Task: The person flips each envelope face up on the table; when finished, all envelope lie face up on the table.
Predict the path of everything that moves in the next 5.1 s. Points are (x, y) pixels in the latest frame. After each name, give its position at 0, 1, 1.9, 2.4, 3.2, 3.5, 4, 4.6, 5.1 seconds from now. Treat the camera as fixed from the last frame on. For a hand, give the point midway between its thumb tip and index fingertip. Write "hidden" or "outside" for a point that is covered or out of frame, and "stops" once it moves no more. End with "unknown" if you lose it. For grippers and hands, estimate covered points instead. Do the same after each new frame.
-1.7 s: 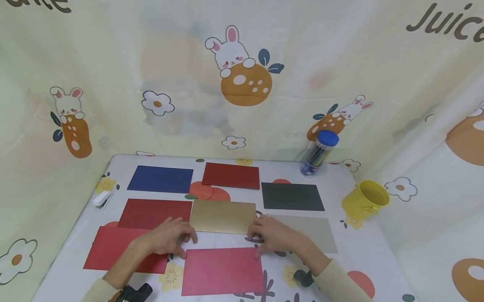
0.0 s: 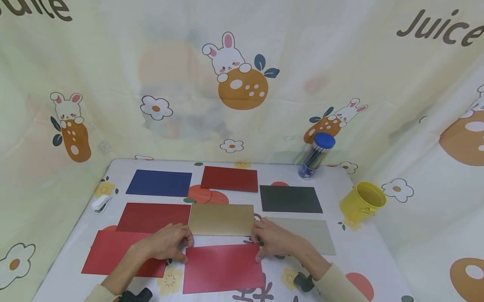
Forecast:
pinkish-red envelope: (223, 268) (225, 250) (224, 193) (221, 208) (220, 249) (219, 255) (219, 259) stops
left hand: (200, 251) (199, 234) (198, 201) (195, 201) (199, 229) (199, 233) stops
right hand: (263, 248) (265, 225) (270, 193) (264, 199) (260, 228) (261, 232) (261, 236) stops

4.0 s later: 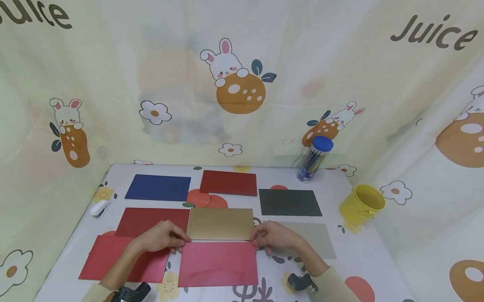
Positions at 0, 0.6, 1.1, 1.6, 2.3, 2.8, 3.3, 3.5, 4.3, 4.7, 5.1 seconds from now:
left hand: (197, 241) (198, 239) (198, 238) (196, 213) (199, 209) (199, 208) (199, 209) (199, 209) (198, 203) (196, 199) (194, 201)
right hand: (260, 240) (261, 240) (261, 240) (261, 227) (263, 210) (264, 203) (260, 200) (259, 201) (263, 199) (264, 198) (262, 202)

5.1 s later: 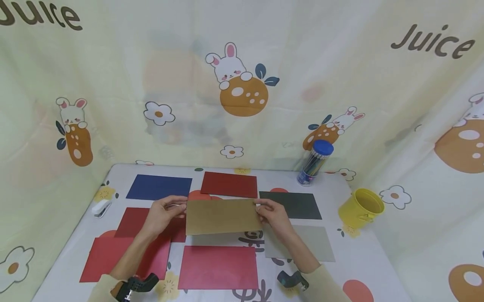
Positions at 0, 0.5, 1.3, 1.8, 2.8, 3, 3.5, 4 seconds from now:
gold envelope: (223, 216) (222, 209) (224, 207) (223, 215) (223, 220) stops
left hand: (196, 201) (194, 201) (200, 205) (201, 211) (203, 204) stops

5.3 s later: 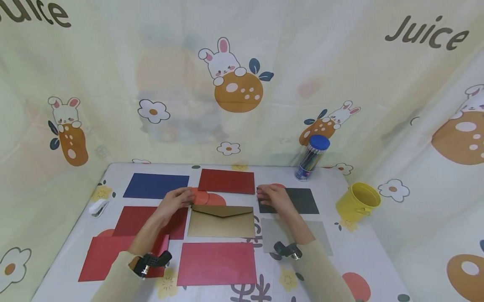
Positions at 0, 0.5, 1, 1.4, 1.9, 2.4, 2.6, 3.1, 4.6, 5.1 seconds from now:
dark red envelope: (226, 181) (226, 181) (226, 183) (226, 180) (225, 176) (224, 178) (223, 180) (225, 186) (223, 190) (223, 191)
left hand: (201, 189) (206, 181) (206, 182) (204, 179) (201, 175) (199, 177) (202, 180) (204, 186) stops
right hand: (267, 185) (265, 178) (264, 177) (266, 175) (265, 172) (265, 173) (264, 176) (261, 185) stops

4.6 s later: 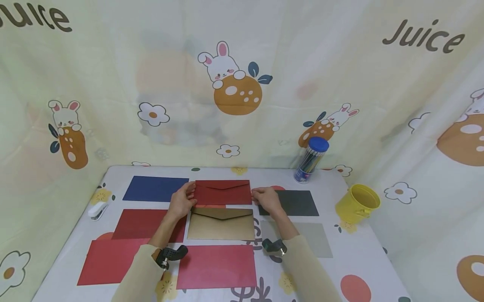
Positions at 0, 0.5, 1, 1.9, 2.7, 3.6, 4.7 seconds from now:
dark green envelope: (289, 203) (289, 203) (289, 203) (286, 203) (287, 205) (287, 200) (284, 191)
left hand: (205, 189) (205, 189) (237, 191) (266, 205) (266, 203) (263, 195) (256, 188)
right hand: (260, 190) (260, 190) (297, 189) (318, 200) (318, 201) (321, 191) (324, 185)

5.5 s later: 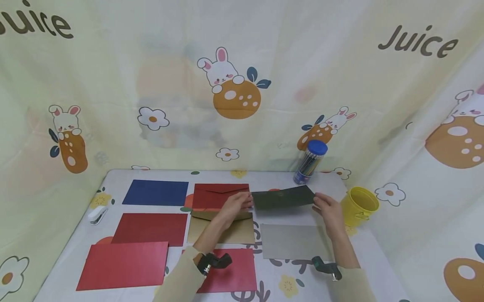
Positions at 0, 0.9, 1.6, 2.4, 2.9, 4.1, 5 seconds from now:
light gray envelope: (295, 242) (295, 242) (295, 242) (295, 242) (297, 242) (294, 238) (293, 222)
left hand: (257, 193) (260, 196) (260, 200) (269, 227) (270, 228) (265, 222) (263, 218)
right hand: (321, 193) (318, 206) (317, 208) (332, 228) (329, 229) (329, 222) (328, 212)

